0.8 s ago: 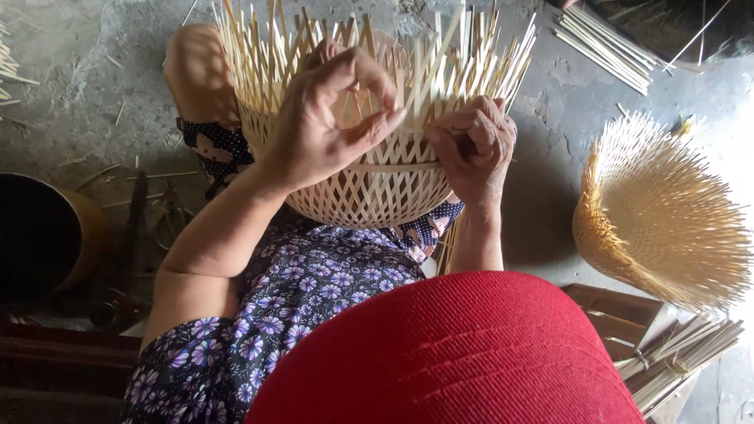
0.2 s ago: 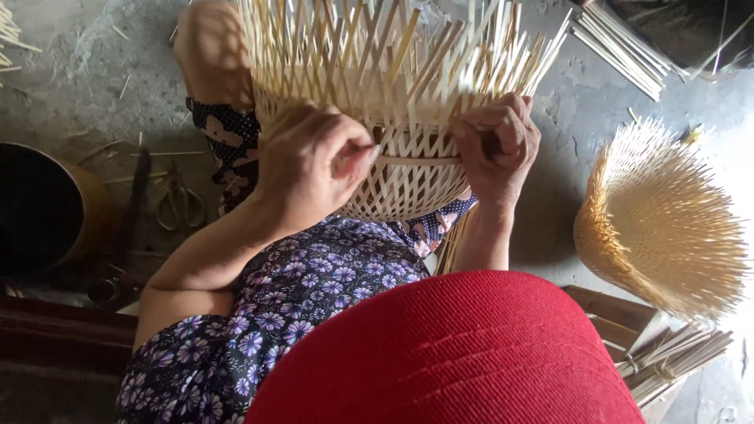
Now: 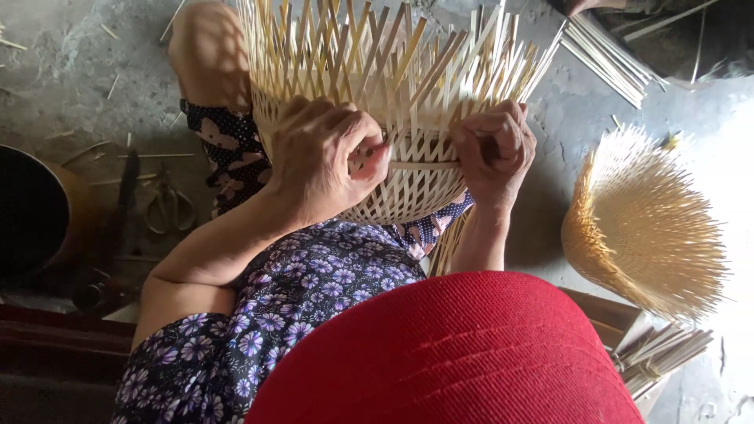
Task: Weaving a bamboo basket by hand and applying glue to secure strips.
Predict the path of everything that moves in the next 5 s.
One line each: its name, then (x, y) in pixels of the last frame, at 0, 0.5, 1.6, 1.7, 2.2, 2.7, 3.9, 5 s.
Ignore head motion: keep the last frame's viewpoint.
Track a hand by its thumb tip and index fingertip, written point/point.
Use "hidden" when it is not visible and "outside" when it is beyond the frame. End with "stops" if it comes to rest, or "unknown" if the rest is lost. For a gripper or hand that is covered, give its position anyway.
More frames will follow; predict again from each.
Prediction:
open-lattice bamboo basket: (386, 118) (386, 113) (381, 114) (384, 115) (386, 102) (388, 110) (384, 108) (374, 110)
left hand: (383, 145)/(366, 147) (366, 111)/(358, 124) (376, 109)/(382, 119) (380, 105)/(380, 120) (350, 156)/(339, 161) (364, 164)/(353, 172) (389, 134)/(395, 150) (373, 128)/(355, 129)
right hand: (456, 123)/(467, 128) (458, 117)/(470, 125) (396, 205)/(427, 142) (393, 204)/(424, 143) (455, 172)/(464, 170) (446, 155)/(453, 162) (397, 204)/(419, 176) (396, 84)/(413, 76)

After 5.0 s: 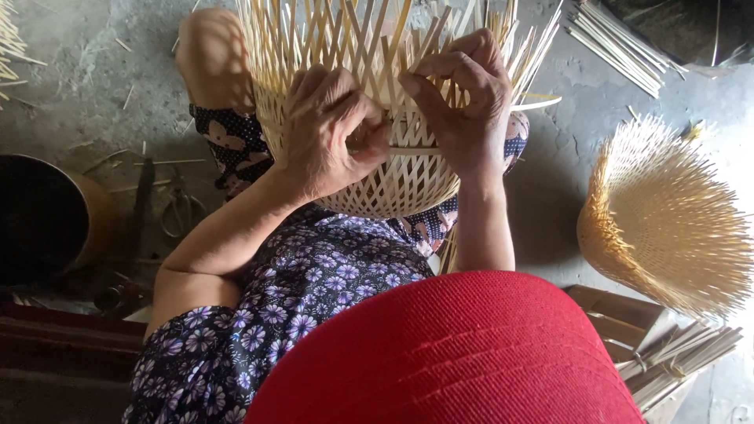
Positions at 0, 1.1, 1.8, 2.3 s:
open-lattice bamboo basket: (379, 108) (404, 112) (381, 120) (392, 119)
left hand: (379, 127)/(361, 128) (394, 139)/(406, 116) (249, 96)/(243, 59) (403, 139)/(407, 123)
right hand: (400, 82)/(417, 73) (525, 121)/(525, 133) (520, 155)/(521, 116) (514, 138)/(535, 120)

